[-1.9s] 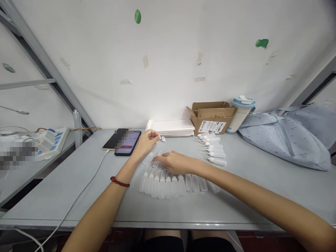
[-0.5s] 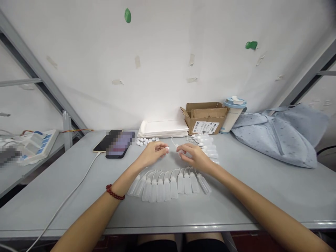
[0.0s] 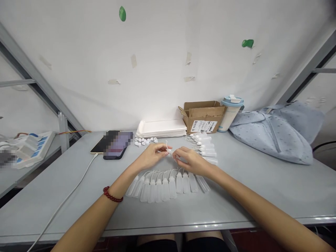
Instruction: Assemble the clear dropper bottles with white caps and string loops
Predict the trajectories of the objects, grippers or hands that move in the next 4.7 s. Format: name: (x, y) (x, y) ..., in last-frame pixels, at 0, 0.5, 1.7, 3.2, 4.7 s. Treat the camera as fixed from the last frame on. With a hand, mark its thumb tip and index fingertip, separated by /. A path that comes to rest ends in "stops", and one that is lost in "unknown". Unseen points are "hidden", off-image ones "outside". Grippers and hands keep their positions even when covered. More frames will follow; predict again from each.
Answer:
right hand: (179, 160)/(174, 161) (180, 159)/(176, 159) (179, 146)/(180, 149) (179, 148)/(178, 153) (179, 146)/(183, 155)

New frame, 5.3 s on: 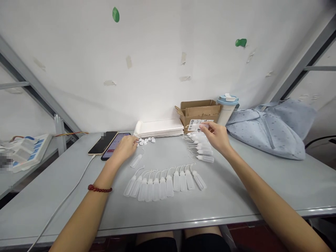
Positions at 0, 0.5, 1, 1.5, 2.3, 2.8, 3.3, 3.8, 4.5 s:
clear dropper bottle: (197, 127) (202, 134) (206, 138) (201, 139) hidden hidden hidden hidden hidden
clear dropper bottle: (136, 161) (136, 161) (136, 161) (136, 161) (173, 150) (176, 150) (175, 152) (180, 146) (180, 146)
small white cap: (192, 127) (196, 134) hidden hidden hidden hidden hidden hidden hidden
small white cap: hidden hidden hidden (137, 144) (162, 149) (163, 146) (169, 149) (178, 168) (176, 165)
left hand: (136, 143)/(139, 142) (140, 145)/(142, 142) (144, 140)/(142, 140) (140, 146)/(135, 148) (173, 150)/(169, 151) (165, 146)/(169, 143) (168, 151)/(173, 152) (176, 167)/(181, 165) (176, 166)/(179, 164)
right hand: (201, 126)/(199, 127) (203, 133)/(202, 133) (205, 141)/(204, 139) (195, 138)/(196, 140) (171, 157)/(171, 153) (174, 152)/(174, 156) (176, 154)/(169, 152) (180, 148)/(175, 146) (179, 148)/(175, 146)

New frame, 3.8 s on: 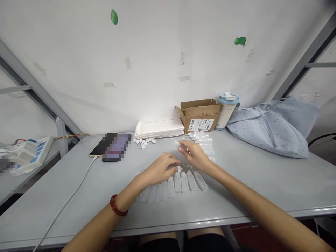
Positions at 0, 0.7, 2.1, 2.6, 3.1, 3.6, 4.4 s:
clear dropper bottle: (181, 146) (181, 146) (177, 150) stops
small white cap: (179, 169) (177, 165) (170, 149) (170, 150) stops
left hand: (177, 167)/(182, 165) (177, 166)/(180, 165) (172, 150)/(173, 150) (174, 152)/(174, 150) (174, 151)/(175, 156) (173, 149)/(171, 161) (173, 148)/(173, 158)

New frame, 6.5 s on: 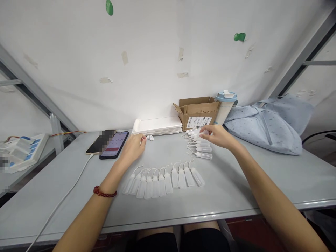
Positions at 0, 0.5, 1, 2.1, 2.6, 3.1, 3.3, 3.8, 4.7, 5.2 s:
clear dropper bottle: (198, 177) (198, 177) (198, 177) (183, 155) (175, 152) (176, 151) stops
small white cap: hidden hidden (143, 146) (164, 150) (169, 150) stops
left hand: (145, 140)/(147, 141) (136, 142)/(139, 141) (144, 146)/(145, 146) (170, 153)/(165, 150) (171, 155)/(171, 150) (171, 153)/(171, 151) (171, 151)/(170, 154) (173, 154)/(172, 152) (174, 153)/(171, 152) (172, 147)/(170, 156)
right hand: (202, 135)/(201, 135) (207, 141)/(206, 140) (194, 158)/(201, 160) (180, 156)/(185, 157) (174, 158)/(171, 158) (175, 154)/(173, 157) (175, 151)/(173, 149) (176, 143)/(181, 152) (177, 141)/(182, 155) (176, 141)/(180, 155)

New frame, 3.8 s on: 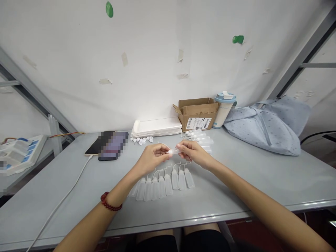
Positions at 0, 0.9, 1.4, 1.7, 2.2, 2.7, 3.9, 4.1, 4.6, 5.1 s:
left hand: (173, 155)/(172, 154) (174, 155)/(171, 153) (172, 148)/(170, 157) (173, 153)/(171, 155) (174, 151)/(173, 158) (173, 156)/(173, 156) (172, 152)/(169, 160) (172, 152)/(171, 157) (172, 150)/(170, 161) (172, 148)/(172, 159)
right hand: (176, 145)/(181, 153) (177, 143)/(182, 157) (176, 143)/(180, 156) (176, 143)/(181, 156) (177, 141)/(176, 153) (176, 142)/(176, 152) (177, 147)/(176, 149) (177, 146)/(177, 150) (177, 148)/(174, 148) (179, 144)/(177, 148)

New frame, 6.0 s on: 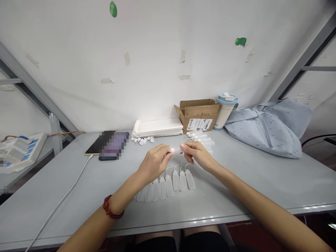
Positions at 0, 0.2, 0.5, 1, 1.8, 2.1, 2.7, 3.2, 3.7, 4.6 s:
clear dropper bottle: (178, 150) (177, 150) (177, 152) (176, 152) (198, 135) (202, 141) (204, 146) (206, 144) hidden hidden
clear dropper bottle: (191, 180) (191, 180) (191, 180) (191, 180) (191, 180) (191, 180) (191, 180) (191, 180) (190, 181) (187, 159)
small white cap: (173, 150) (173, 150) (173, 152) (171, 153) (193, 135) (196, 141) (198, 146) (199, 145) hidden hidden
small white cap: hidden hidden hidden hidden hidden hidden hidden (142, 146) (154, 146) (167, 152)
left hand: (172, 153)/(173, 155) (174, 149)/(173, 160) (174, 150)/(172, 162) (172, 152)/(169, 162) (141, 144)/(144, 141) (140, 145)/(145, 143) (141, 146)/(145, 145) (142, 146)/(144, 145) (155, 147)/(156, 146) (169, 155)/(168, 152)
right hand: (180, 144)/(189, 157) (180, 144)/(186, 154) (179, 147)/(185, 156) (177, 147)/(188, 157) (197, 132)/(200, 141) (205, 140)/(204, 142) (209, 148)/(210, 146) (206, 144)/(208, 142) (189, 173)/(202, 178) (183, 157)/(189, 161)

